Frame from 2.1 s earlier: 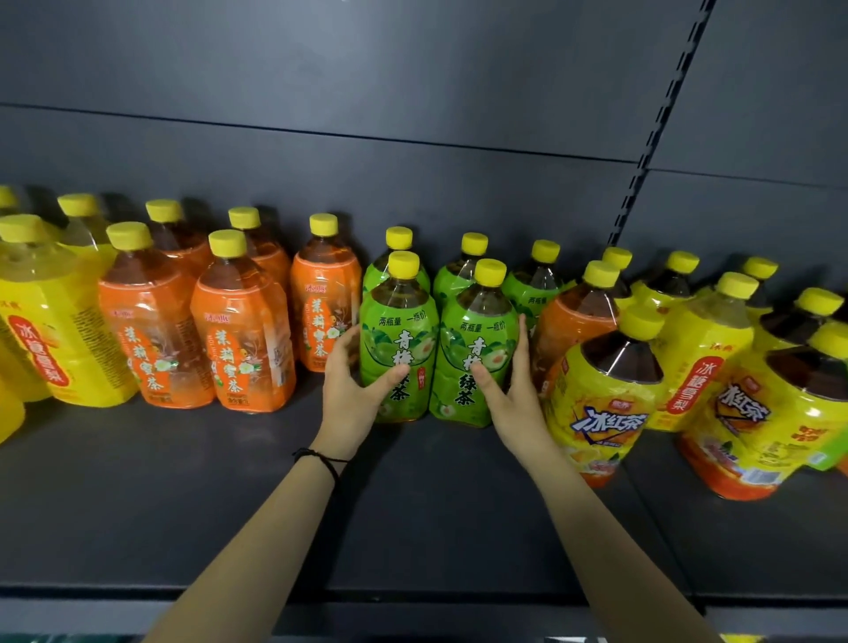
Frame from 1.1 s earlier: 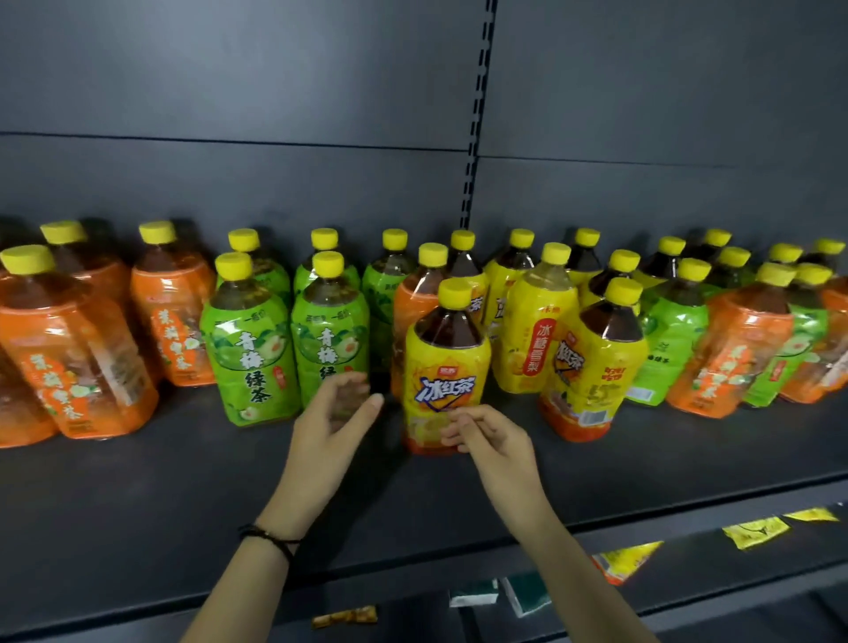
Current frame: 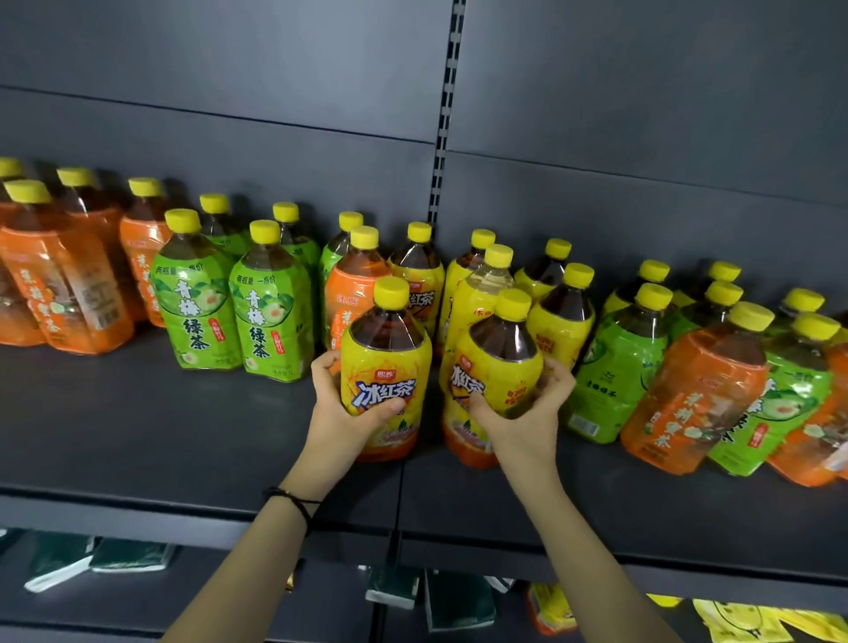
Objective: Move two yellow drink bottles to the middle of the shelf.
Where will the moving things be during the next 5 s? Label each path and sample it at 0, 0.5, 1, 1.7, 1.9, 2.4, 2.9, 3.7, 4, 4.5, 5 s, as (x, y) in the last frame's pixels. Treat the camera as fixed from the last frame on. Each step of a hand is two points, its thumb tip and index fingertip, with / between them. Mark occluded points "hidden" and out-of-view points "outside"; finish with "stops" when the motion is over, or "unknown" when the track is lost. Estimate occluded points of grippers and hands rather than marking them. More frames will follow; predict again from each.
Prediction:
yellow-label iced tea bottle: (384, 373) (314, 373) (220, 356) (208, 348) (207, 350) (213, 347) (260, 351) (270, 353) stops
yellow-label iced tea bottle: (493, 379) (440, 374) (318, 369) (359, 365) stops
orange jasmine tea bottle: (355, 289) (355, 289) (355, 289) (365, 298) (370, 305) (438, 361) (573, 386) (568, 373) stops
yellow pear drink bottle: (480, 302) (480, 302) (480, 302) (480, 302) (480, 302) (480, 302) (480, 302) (482, 325) (477, 325) (463, 335) (504, 403)
left hand: (407, 406)/(352, 354) (338, 409)/(286, 354) (234, 390)/(196, 337) (229, 382)/(182, 333) (228, 384)/(183, 333) (232, 382)/(189, 335) (280, 381)/(232, 337) (290, 386)/(239, 336) (293, 385)/(240, 338) (289, 387)/(240, 337) (294, 380)/(242, 340)
right hand: (465, 396)/(533, 352) (402, 385)/(485, 334) (283, 395)/(349, 322) (357, 321)/(393, 297) (368, 327)/(399, 301) (455, 386)/(485, 354) (602, 411)/(616, 393) (481, 338)/(528, 325) (464, 327)/(511, 321) (447, 342)/(512, 309) (497, 424)/(561, 368)

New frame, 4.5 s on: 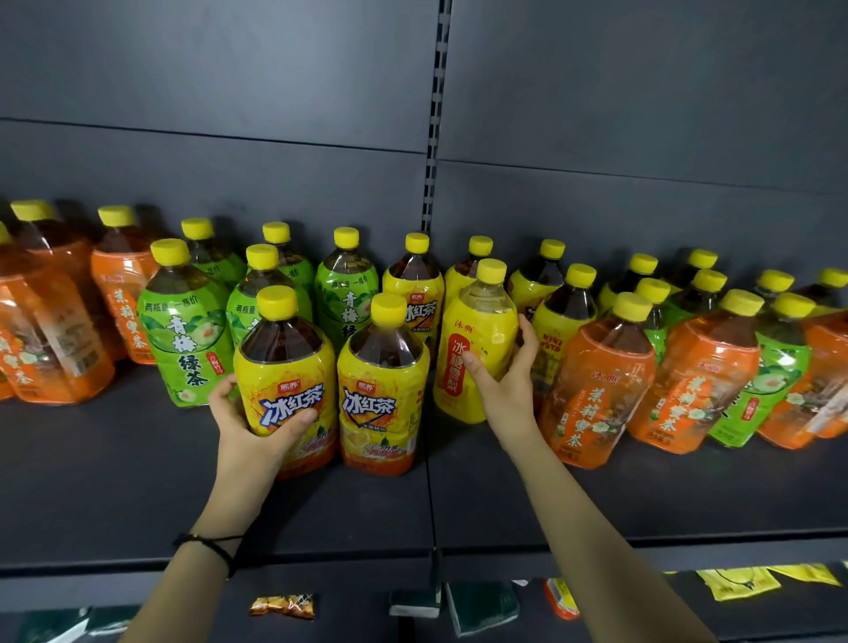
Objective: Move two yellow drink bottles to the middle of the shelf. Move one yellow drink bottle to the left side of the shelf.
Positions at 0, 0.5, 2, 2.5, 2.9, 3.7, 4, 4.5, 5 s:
yellow-label iced tea bottle: (286, 384) (285, 383) (310, 390) (373, 352) (398, 343) (415, 331) (405, 333) stops
yellow-label iced tea bottle: (383, 387) (383, 387) (400, 379) (453, 352) (469, 345) (482, 332) stops
yellow pear drink bottle: (476, 343) (537, 413) (579, 427) (579, 427) (579, 427) (579, 427) (579, 427) (579, 427) (597, 438)
left hand: (314, 419)/(250, 370) (313, 409)/(254, 374) (322, 437)/(270, 377) (387, 389)/(339, 340) (410, 376)/(365, 333) (420, 368)/(382, 336) (365, 406)/(363, 393) (460, 465)/(460, 436) (622, 466)/(552, 385)
right hand: (462, 352)/(520, 314) (529, 431)/(583, 369) (377, 400)/(440, 340) (430, 364)/(493, 325) (455, 361)/(506, 331) (473, 346)/(522, 332) (467, 386)/(487, 374) (598, 507)/(619, 490) (620, 477)/(628, 431)

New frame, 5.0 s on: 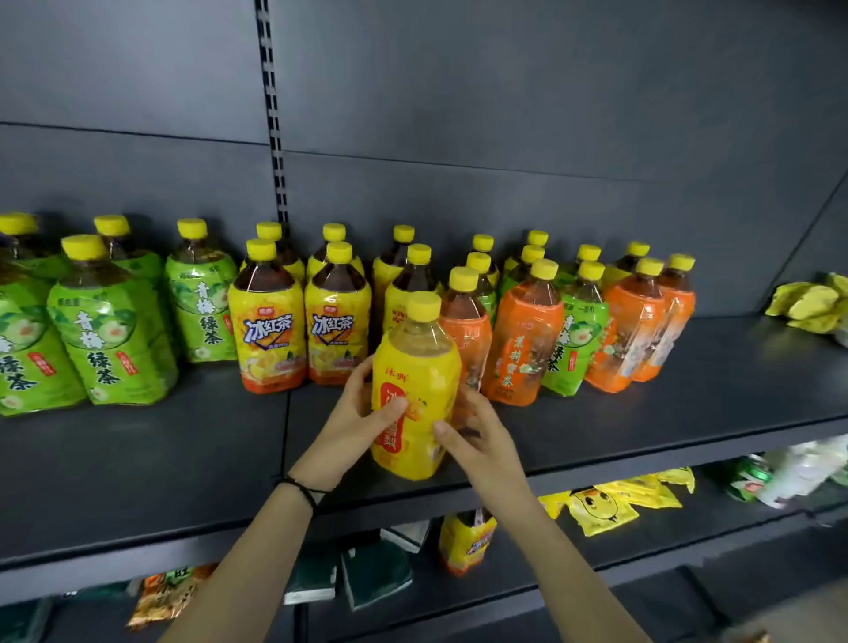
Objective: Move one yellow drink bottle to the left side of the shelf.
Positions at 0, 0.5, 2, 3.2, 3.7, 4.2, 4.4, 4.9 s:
yellow pear drink bottle: (415, 390) (412, 388) (336, 395) outside outside outside outside outside
left hand: (413, 405)/(388, 351) (438, 409)/(378, 369) (370, 435)/(318, 403) outside outside outside outside outside
right hand: (434, 421)/(445, 382) (475, 390)/(488, 370) (363, 406)/(355, 372) outside outside outside outside outside

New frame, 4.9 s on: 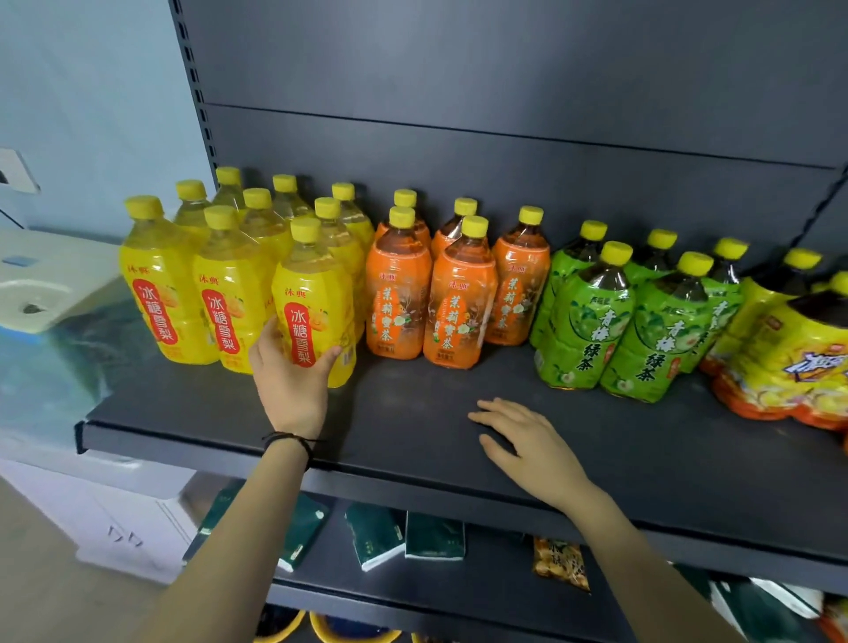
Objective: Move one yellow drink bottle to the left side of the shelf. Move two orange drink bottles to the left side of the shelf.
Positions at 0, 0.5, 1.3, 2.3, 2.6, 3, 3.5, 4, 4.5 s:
left hand: (340, 343)/(271, 316) (330, 383)/(314, 369) (783, 486)/(762, 450) outside outside outside outside outside outside
right hand: (481, 434)/(468, 409) (492, 435)/(482, 419) outside outside outside outside outside outside outside

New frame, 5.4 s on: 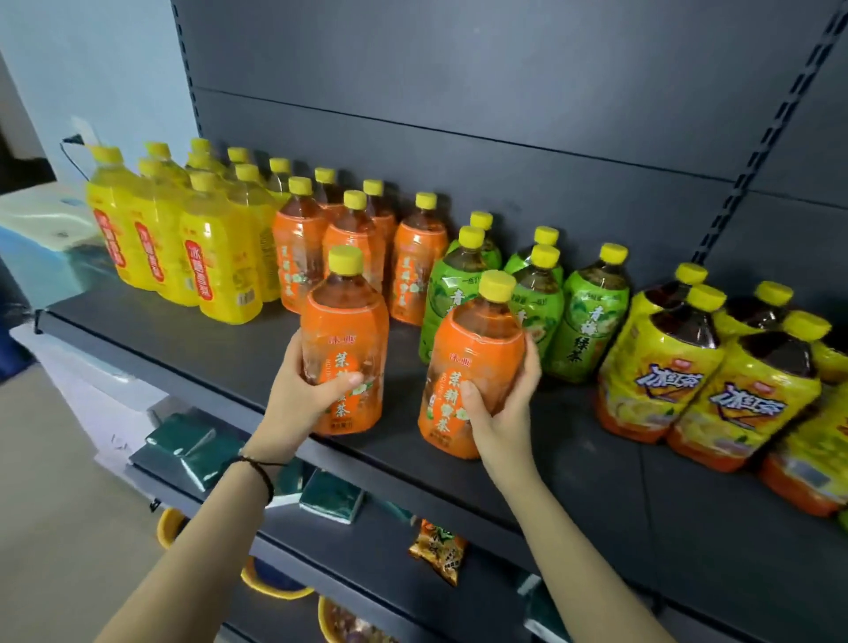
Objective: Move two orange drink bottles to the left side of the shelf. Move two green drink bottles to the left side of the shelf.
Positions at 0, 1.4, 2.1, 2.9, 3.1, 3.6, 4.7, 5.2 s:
orange jasmine tea bottle: (343, 345) (320, 296) (310, 286) (302, 283) (300, 283) (309, 280) (278, 272) (278, 272)
orange jasmine tea bottle: (473, 369) (359, 287) (388, 289) (399, 278) (401, 279) (401, 280) stops
left hand: (365, 377)/(334, 324) (290, 303)/(284, 269) (281, 294)/(275, 260) (264, 288)/(255, 267) (261, 288)/(248, 263) (294, 314)/(248, 271) (336, 371)/(339, 349) (658, 538)/(647, 503)
right hand: (459, 382)/(520, 328) (342, 292)/(403, 276) (359, 299)/(425, 286) (378, 295)/(428, 276) (384, 298)/(431, 277) (385, 301)/(431, 281) (449, 413)/(454, 394) (794, 630)/(805, 603)

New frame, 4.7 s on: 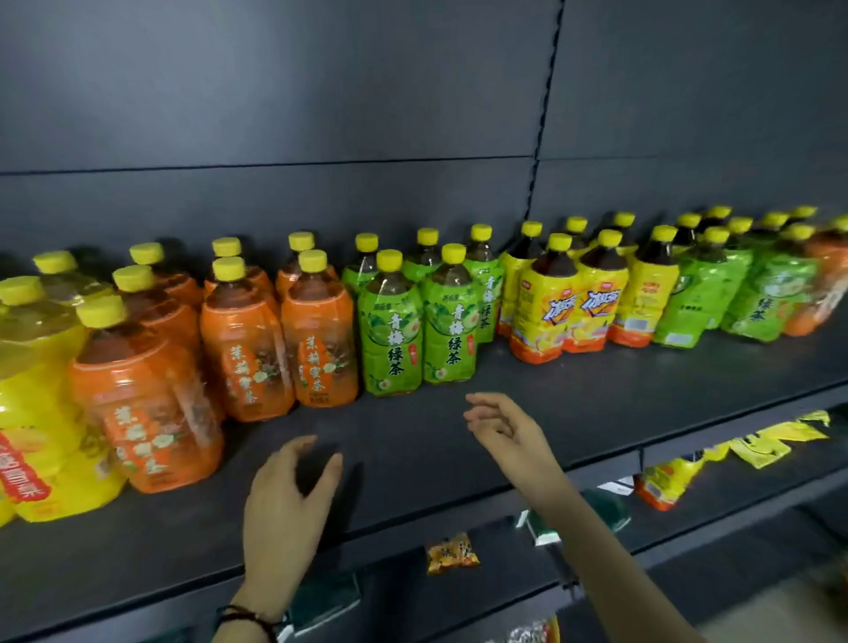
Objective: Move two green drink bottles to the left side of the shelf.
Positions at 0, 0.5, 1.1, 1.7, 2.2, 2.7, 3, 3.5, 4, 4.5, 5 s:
green plum tea bottle: (694, 292) (694, 292) (694, 292) (690, 285) (722, 295) (803, 310) (827, 314) (764, 371) (658, 483) (489, 403) (451, 345)
green plum tea bottle: (774, 285) (774, 285) (774, 285) (776, 282) (788, 286) (836, 300) (835, 305) (794, 340) (702, 401) (579, 351) (531, 315)
left hand: (336, 456)/(315, 434) (640, 409)/(615, 393) (715, 337)/(682, 317) (725, 312)/(667, 300) (746, 321)/(701, 296) (831, 306)/(752, 287) outside/(767, 296) (768, 373)/(732, 349) (665, 459)/(593, 449) (502, 391)/(432, 372) (456, 351)/(407, 318)
right hand: (471, 421)/(464, 403) (717, 409)/(711, 391) (782, 338)/(784, 323) (763, 304)/(795, 280) (772, 306)/(800, 285) outside/(823, 286) outside/(808, 291) (796, 363)/(787, 308) (703, 430)/(699, 357) (575, 374)/(592, 320) (517, 335)/(551, 295)

